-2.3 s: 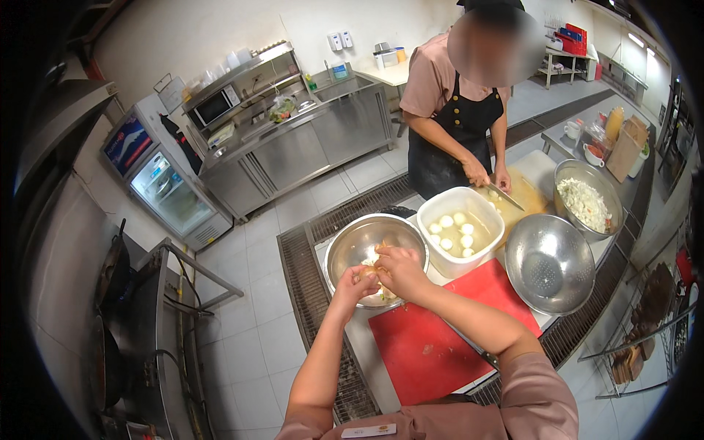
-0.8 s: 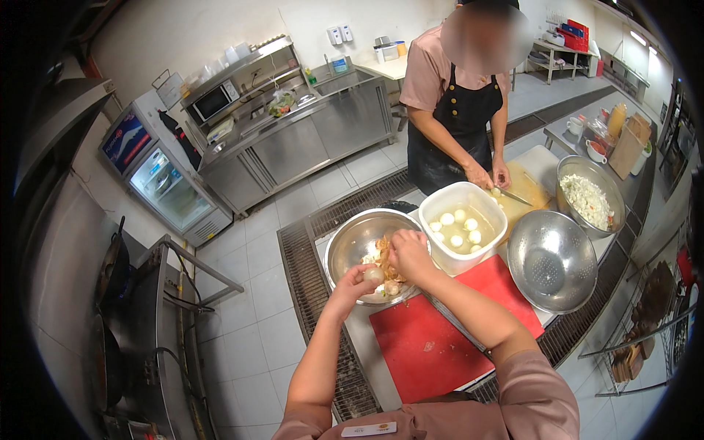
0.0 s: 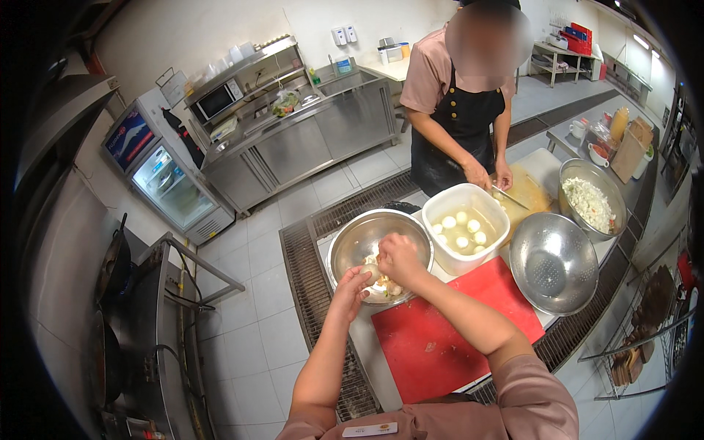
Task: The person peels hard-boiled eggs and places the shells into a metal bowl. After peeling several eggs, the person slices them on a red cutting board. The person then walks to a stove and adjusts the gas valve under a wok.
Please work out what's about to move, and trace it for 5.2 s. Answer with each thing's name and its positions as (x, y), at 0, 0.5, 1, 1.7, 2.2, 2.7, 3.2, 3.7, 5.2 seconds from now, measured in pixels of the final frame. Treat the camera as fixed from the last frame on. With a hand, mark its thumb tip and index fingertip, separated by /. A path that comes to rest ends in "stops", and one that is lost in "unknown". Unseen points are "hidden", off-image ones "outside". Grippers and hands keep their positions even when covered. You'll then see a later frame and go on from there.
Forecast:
hard-boiled egg: (368, 275) (361, 264) (360, 270) (356, 348) (354, 354) (354, 330) (439, 241) hidden (436, 312)
left hand: (367, 274)/(365, 267) (353, 265)/(366, 264) (348, 270)/(362, 268) (344, 349)/(355, 346) (344, 354)/(354, 353) (346, 330)/(352, 327) (447, 245)/(444, 239) (447, 263)/(444, 254) (441, 317)/(437, 309)
right hand: (383, 258)/(383, 253) (378, 268)/(376, 252) (399, 261)/(397, 251) (428, 350)/(424, 345) (408, 307)/(405, 304) (408, 262)/(404, 253) (461, 235)/(459, 217) (467, 261)/(464, 248) (477, 318)/(481, 312)

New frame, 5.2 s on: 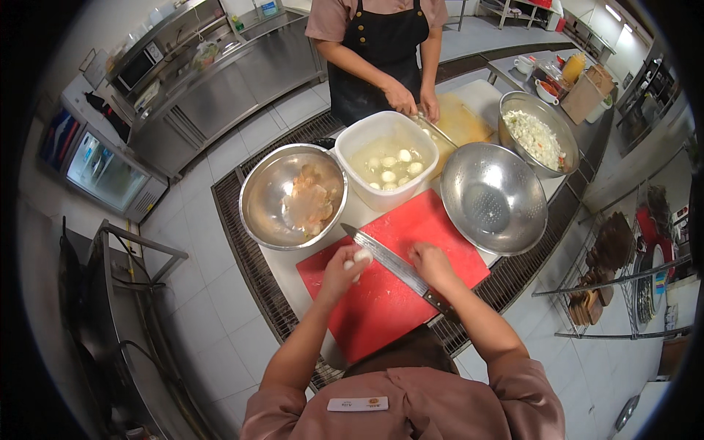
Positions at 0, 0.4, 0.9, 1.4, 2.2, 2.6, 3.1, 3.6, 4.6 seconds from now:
hard-boiled egg: (361, 256) (369, 288) (388, 281) stops
large kitchen knife with dark handle: (400, 269) (397, 265) (401, 272) (400, 278) (391, 277) (408, 276) (409, 274) (415, 274) (398, 289)
left hand: (367, 260)/(363, 252) (373, 294)/(365, 284) (390, 289)/(383, 279) (392, 287)/(386, 278) (393, 288)/(385, 278) (391, 288)/(380, 277) (366, 246)/(363, 242) (364, 228)/(360, 228) (293, 212)/(291, 210)
right hand: (410, 258)/(414, 252) (425, 297)/(427, 278) (427, 310)/(434, 308) (424, 317)/(432, 317) (414, 312)/(420, 311) (428, 309)/(431, 311) (429, 312)/(433, 314) (437, 311)/(443, 311) (432, 325)/(431, 320)

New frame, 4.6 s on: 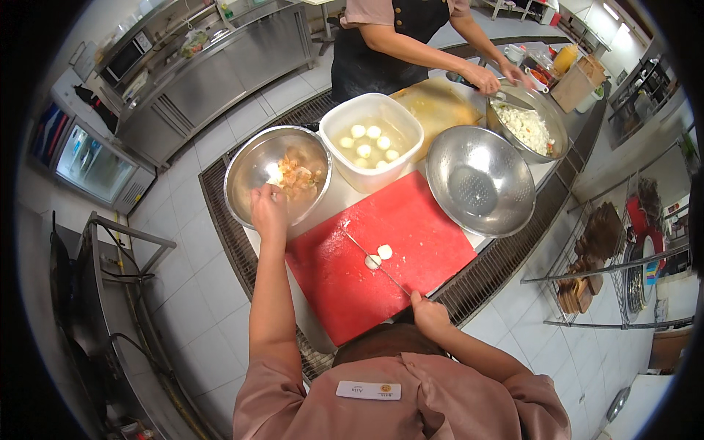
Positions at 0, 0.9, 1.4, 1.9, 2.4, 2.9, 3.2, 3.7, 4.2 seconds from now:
hard-boiled egg: (373, 262) hidden hidden (368, 256) (366, 263) (366, 259) (341, 264) (359, 267) (370, 265)
large kitchen knife with dark handle: (384, 271) (378, 286) (386, 281) (397, 264) (384, 271) (374, 263) (381, 267) (392, 257) (384, 265)
left hand: (277, 193)/(275, 191) (383, 247)/(384, 237) (381, 251)/(381, 245) (372, 260)/(367, 251) (368, 269)/(360, 261) (366, 267)/(359, 260) (353, 259)/(344, 256) (366, 273)/(353, 256) (370, 271)/(364, 260)
right hand: (419, 307)/(418, 302) (408, 315)/(414, 312) (413, 309)/(418, 305) (424, 301)/(429, 299) (413, 308)/(419, 306) (405, 298)/(405, 294) (414, 301)/(416, 297) (419, 295)/(423, 293) (407, 305)/(414, 302)

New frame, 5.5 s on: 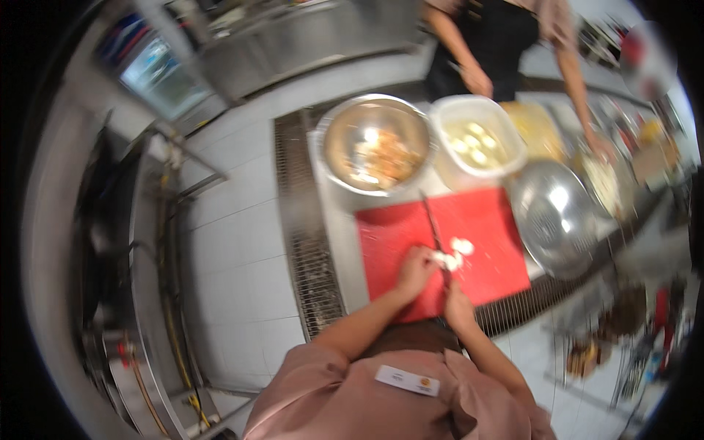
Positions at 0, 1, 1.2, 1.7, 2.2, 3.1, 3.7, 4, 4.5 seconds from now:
large kitchen knife with dark handle: (439, 245) (435, 260) (431, 255) (432, 249) (425, 252) (439, 260) (436, 260) (436, 247) (435, 251)
left hand: (438, 264)/(433, 256) (424, 267)/(422, 259) (424, 266)/(423, 258) (422, 263)/(421, 258) (419, 264)/(417, 260) (429, 270)/(431, 253) stops
right hand: (448, 290)/(453, 288) (447, 305)/(452, 305) (444, 303)/(447, 303) (442, 297)/(448, 296) (438, 299)/(440, 295) (448, 312)/(451, 308) (442, 306)/(446, 305) (443, 294)/(446, 292) (444, 304)/(446, 301)

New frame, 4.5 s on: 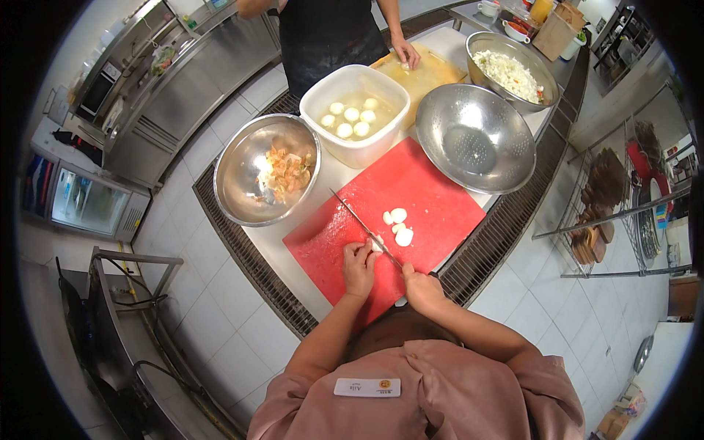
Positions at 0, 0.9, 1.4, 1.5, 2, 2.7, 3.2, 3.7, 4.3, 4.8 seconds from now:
large kitchen knife with dark handle: (373, 235) (382, 232) (373, 239) (373, 241) (368, 239) (365, 244) (361, 253) (334, 273) hidden hidden
left hand: (378, 254)/(370, 242) (376, 251)/(369, 238) (373, 254)/(367, 243) (373, 254)/(368, 245) (371, 255)/(366, 249) (362, 242)/(359, 235) (379, 257)/(377, 244) (311, 393)/(305, 389) (265, 388)/(259, 386) (254, 365)/(253, 366)
right hand: (409, 279)/(410, 275) (402, 266)/(406, 265) (404, 278)/(405, 274) (402, 277)/(402, 273) (402, 279)/(402, 273) (392, 275)/(395, 270) (410, 272)/(413, 253) (335, 283)/(333, 279) (202, 303)/(200, 300) (142, 264)/(141, 262)

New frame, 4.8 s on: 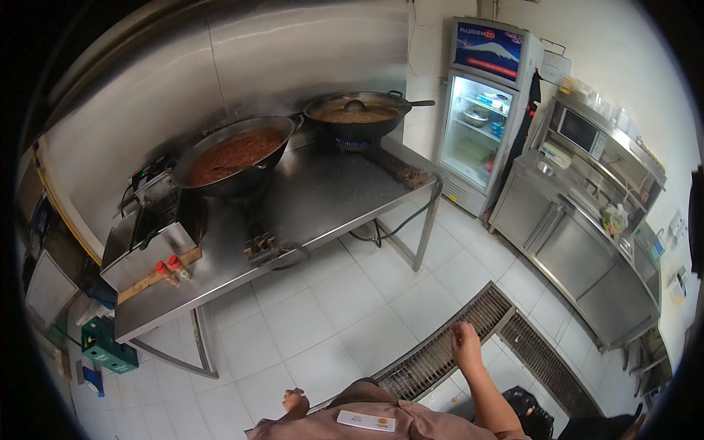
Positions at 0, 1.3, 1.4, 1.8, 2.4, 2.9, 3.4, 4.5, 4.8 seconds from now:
left hand: (304, 399)/(303, 394) (399, 331)/(397, 335) (408, 334)/(406, 337) (412, 345)/(410, 349) (424, 347)/(421, 350) (430, 347)/(428, 351) (431, 350)/(429, 354) (436, 350)/(435, 353) (439, 350)/(437, 353)
right hand: (452, 334)/(455, 331) (418, 179)/(418, 176) (417, 178)/(417, 177) (416, 175)/(416, 173) (417, 173)/(421, 171) (416, 172)/(422, 170) (414, 172)/(422, 171) (414, 171)/(419, 171) (413, 166)/(417, 165)

